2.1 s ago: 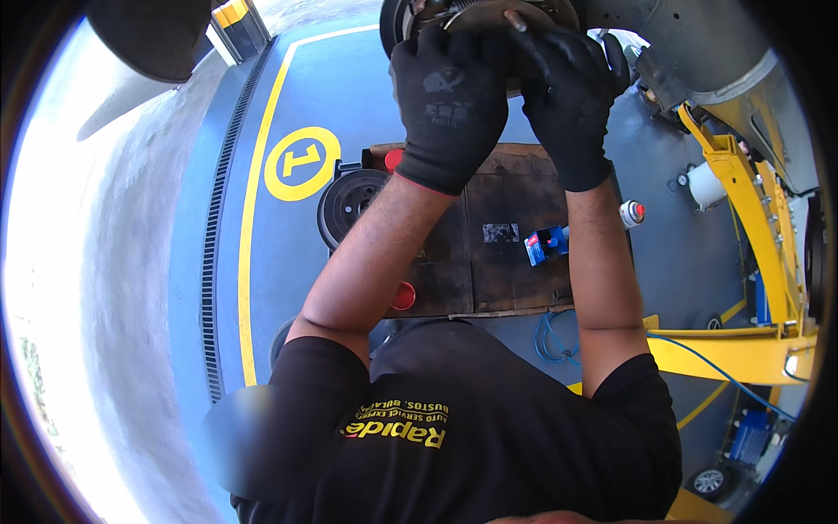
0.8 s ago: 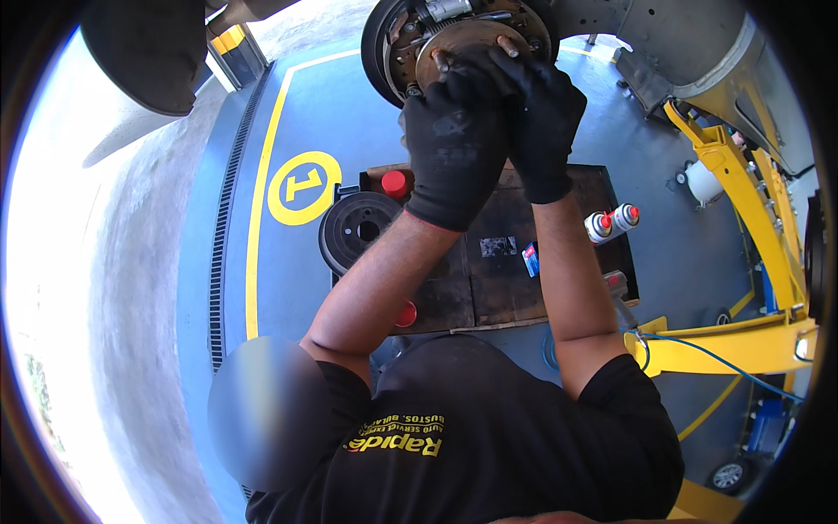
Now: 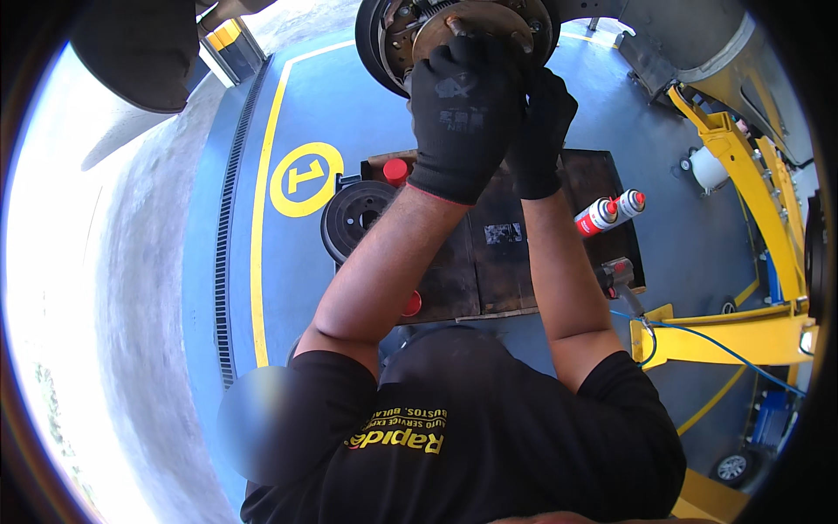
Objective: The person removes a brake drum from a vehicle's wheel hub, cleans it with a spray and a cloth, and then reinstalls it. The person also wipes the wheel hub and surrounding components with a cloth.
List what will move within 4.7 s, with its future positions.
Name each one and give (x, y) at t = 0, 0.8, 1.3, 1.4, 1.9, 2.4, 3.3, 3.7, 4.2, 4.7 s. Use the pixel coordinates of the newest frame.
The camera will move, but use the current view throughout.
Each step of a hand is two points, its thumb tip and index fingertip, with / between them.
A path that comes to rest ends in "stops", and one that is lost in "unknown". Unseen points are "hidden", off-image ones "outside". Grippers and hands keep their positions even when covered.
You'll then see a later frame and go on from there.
left hand: (481, 70)/(491, 43) (485, 76)/(476, 69) (493, 74)/(477, 55) (493, 79)/(475, 61) (494, 63)/(476, 40) (490, 76)/(470, 49) (488, 68)/(472, 55) (485, 64)/(467, 49) (475, 83)/(463, 67) (487, 71)/(470, 56)
right hand: (501, 79)/(505, 45) (504, 71)/(494, 31) (486, 56)/(479, 24) (490, 58)/(485, 26) (502, 79)/(507, 45) (502, 81)/(510, 52) (500, 65)/(498, 40) (496, 76)/(497, 46) (505, 56)/(492, 26) (497, 74)/(492, 38)

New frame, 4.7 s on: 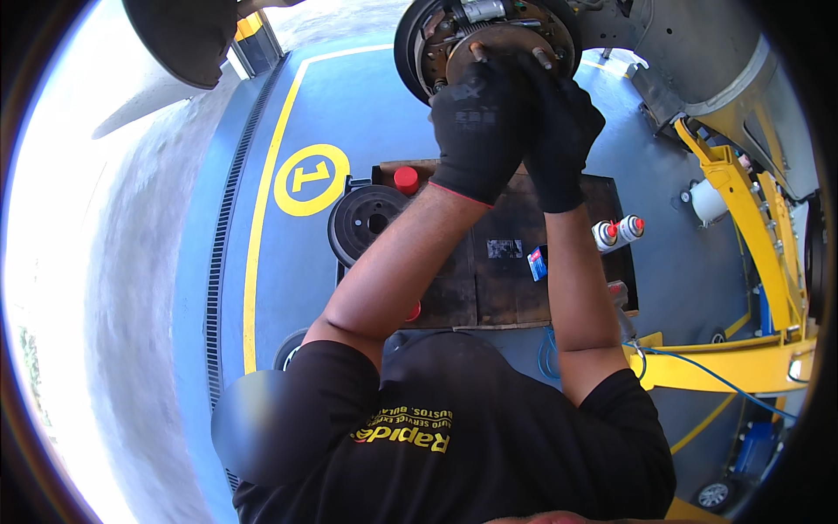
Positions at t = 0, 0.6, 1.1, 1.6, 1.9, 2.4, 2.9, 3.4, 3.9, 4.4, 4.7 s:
dark gray cloth: hidden (500, 76) (514, 69) (518, 76) (509, 70) (512, 95) (515, 73) (538, 73) (523, 79) (541, 92) (467, 71)
rusty studded wheel hub: (501, 67) (508, 65) (505, 66) (509, 66) (508, 64) (502, 67) (503, 61) (507, 63) (502, 64) (511, 68) (478, 41)
left hand: (516, 91)/(503, 75) (498, 96)/(490, 78) (505, 88)/(500, 77) (518, 88)/(499, 58) (518, 93)/(504, 67) (493, 115)/(490, 101) (489, 88)/(489, 61) (521, 84)/(519, 60) (510, 98)/(510, 76) (503, 102)/(514, 73) (446, 75)/(455, 49)
right hand: (524, 94)/(525, 61) (524, 82)/(512, 55) (522, 83)/(511, 54) (539, 92)/(531, 57) (537, 78)/(521, 43) (544, 116)/(517, 78) (541, 90)/(524, 55) (548, 87)/(535, 58) (544, 99)/(528, 65) (546, 110)/(538, 71) (488, 67)/(493, 48)

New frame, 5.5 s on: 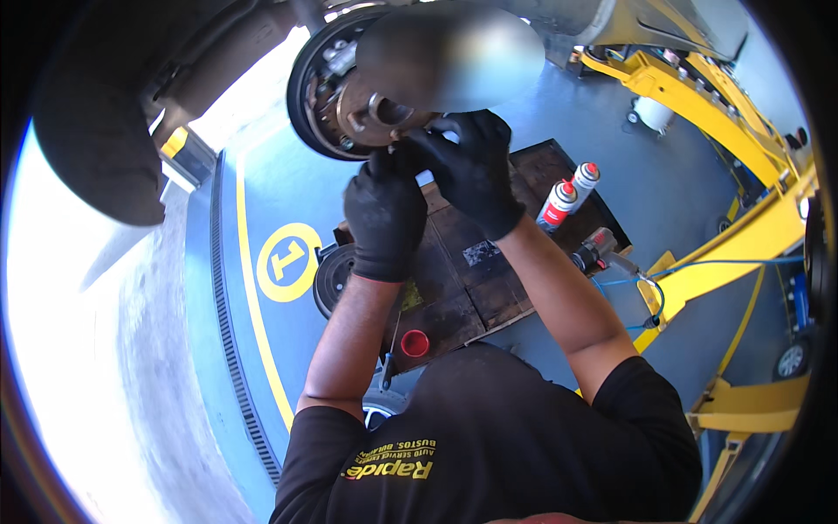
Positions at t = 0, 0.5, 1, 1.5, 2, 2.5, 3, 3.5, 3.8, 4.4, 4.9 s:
spray can with red nozzle: (557, 207) (557, 207) (557, 207) (557, 207) (556, 204) (596, 143) (521, 122) (416, 154) (433, 183) (441, 214) (442, 238)
dark gray cloth: (410, 155) (409, 145) (486, 228) (472, 312) stops
left hand: (402, 175)/(401, 152) (390, 154)/(396, 137) (324, 286)/(317, 278) (345, 312)/(332, 301) (346, 334)/(329, 324) (342, 361)/(327, 354) (355, 348)/(350, 351) (368, 352)/(364, 360) (372, 351)/(368, 356) (360, 330)/(356, 335) (358, 335)/(327, 309)
right hand: (432, 153)/(413, 127) (427, 142)/(420, 124) (491, 251)/(498, 244) (499, 287)/(504, 265) (546, 198)/(575, 167) (593, 129)/(644, 106) (491, 99)/(506, 36) (394, 121)/(368, 54) (423, 144)/(402, 79) (438, 176)/(422, 111) (444, 199)/(438, 141)

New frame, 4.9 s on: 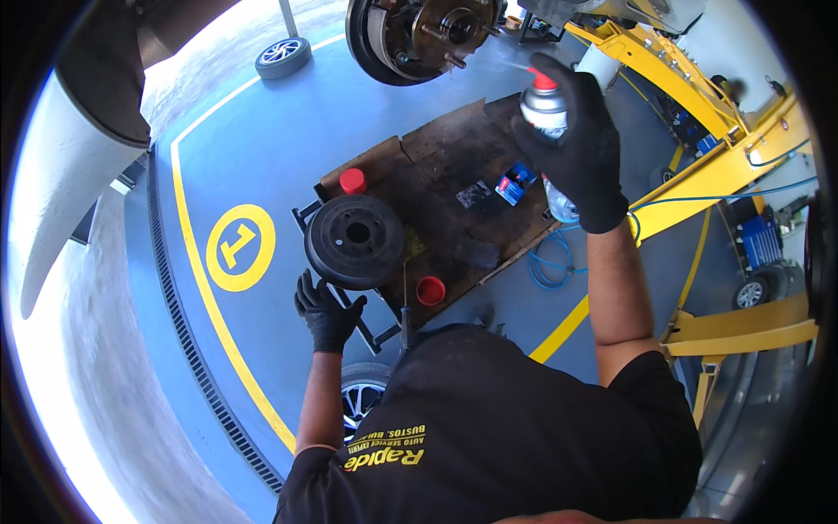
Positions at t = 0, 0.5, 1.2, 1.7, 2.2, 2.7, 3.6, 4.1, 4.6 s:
black brake drum: (355, 240) (356, 239) (405, 209) (404, 227) (399, 214) (393, 218) (384, 234) stops
spray can with red nozzle: (554, 141) (548, 255) (513, 244) (511, 231) (502, 235) (500, 221) (487, 246) (485, 233) (490, 232)
left hand: (359, 299)/(322, 275) (368, 282)/(383, 243) (384, 209)/(383, 185) (379, 217)/(384, 210) (392, 209)/(388, 192) (388, 207)/(380, 191) (370, 214)/(368, 206) (355, 215)/(358, 206) (357, 215)/(364, 206)
right hand: (523, 116)/(539, 61) (530, 235)/(549, 195) (496, 250)/(514, 205) (490, 231)/(503, 186) (489, 241)/(490, 206) (484, 226)/(490, 190) (464, 248)/(466, 208) (463, 226)/(474, 187) (467, 236)/(471, 193)

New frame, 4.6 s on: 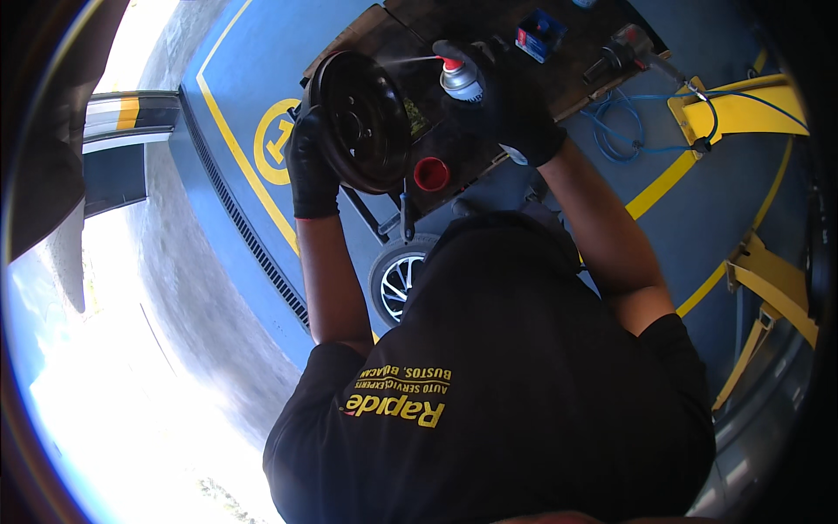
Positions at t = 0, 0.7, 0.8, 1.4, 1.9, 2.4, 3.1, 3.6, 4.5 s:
black brake drum: (359, 123) (358, 104) (356, 101) (358, 98) (367, 111) (365, 128) (365, 125) (358, 122) (361, 112)
spray can with red nozzle: (478, 102) (480, 125) (454, 130) (454, 132) (537, 116) (447, 120) (449, 119) (457, 120) (509, 121)
left hand: (310, 113)/(326, 98) (335, 91)/(343, 77) (323, 80)/(333, 73) (338, 80)/(333, 66) (346, 95)/(350, 84) (313, 104)/(310, 86) (319, 101)/(310, 81) (328, 89)/(324, 71) (366, 85)/(366, 53)
right hand: (446, 111)/(432, 56) (454, 120)/(454, 71) (431, 127)/(425, 80) (439, 137)/(424, 91) (505, 106)/(505, 51) (421, 128)/(404, 71) (429, 129)/(406, 80) (435, 130)/(424, 79) (480, 107)/(478, 55)

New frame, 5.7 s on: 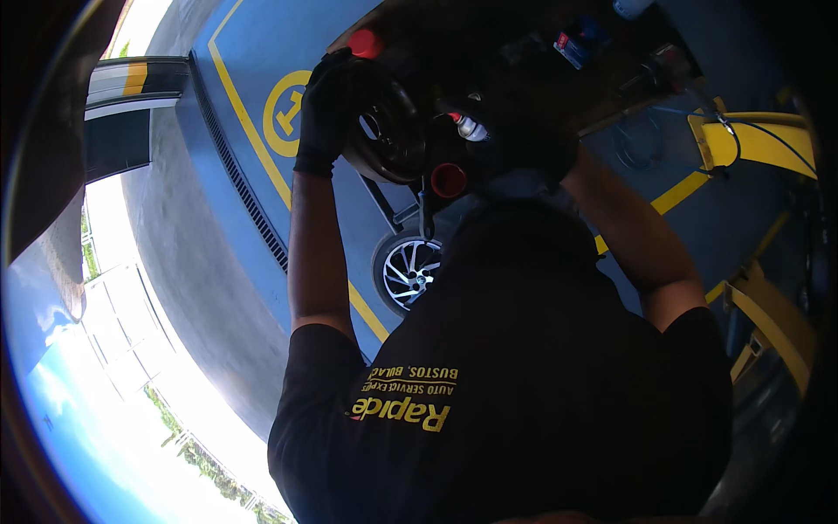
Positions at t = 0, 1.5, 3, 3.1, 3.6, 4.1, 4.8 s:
black brake drum: (381, 123) (412, 117) (267, 174) (271, 170) (302, 170) stops
spray can with red nozzle: (481, 134) (587, 87) (570, 66) stops
left hand: (360, 81)/(362, 59) (454, 104)/(467, 53) (335, 109)/(335, 104) (334, 108)/(336, 103) (320, 111)/(323, 110) unknown
right hand: (457, 143)/(436, 96) (556, 81)/(593, 28) (455, 117)/(456, 105) (465, 97)/(469, 97) unknown

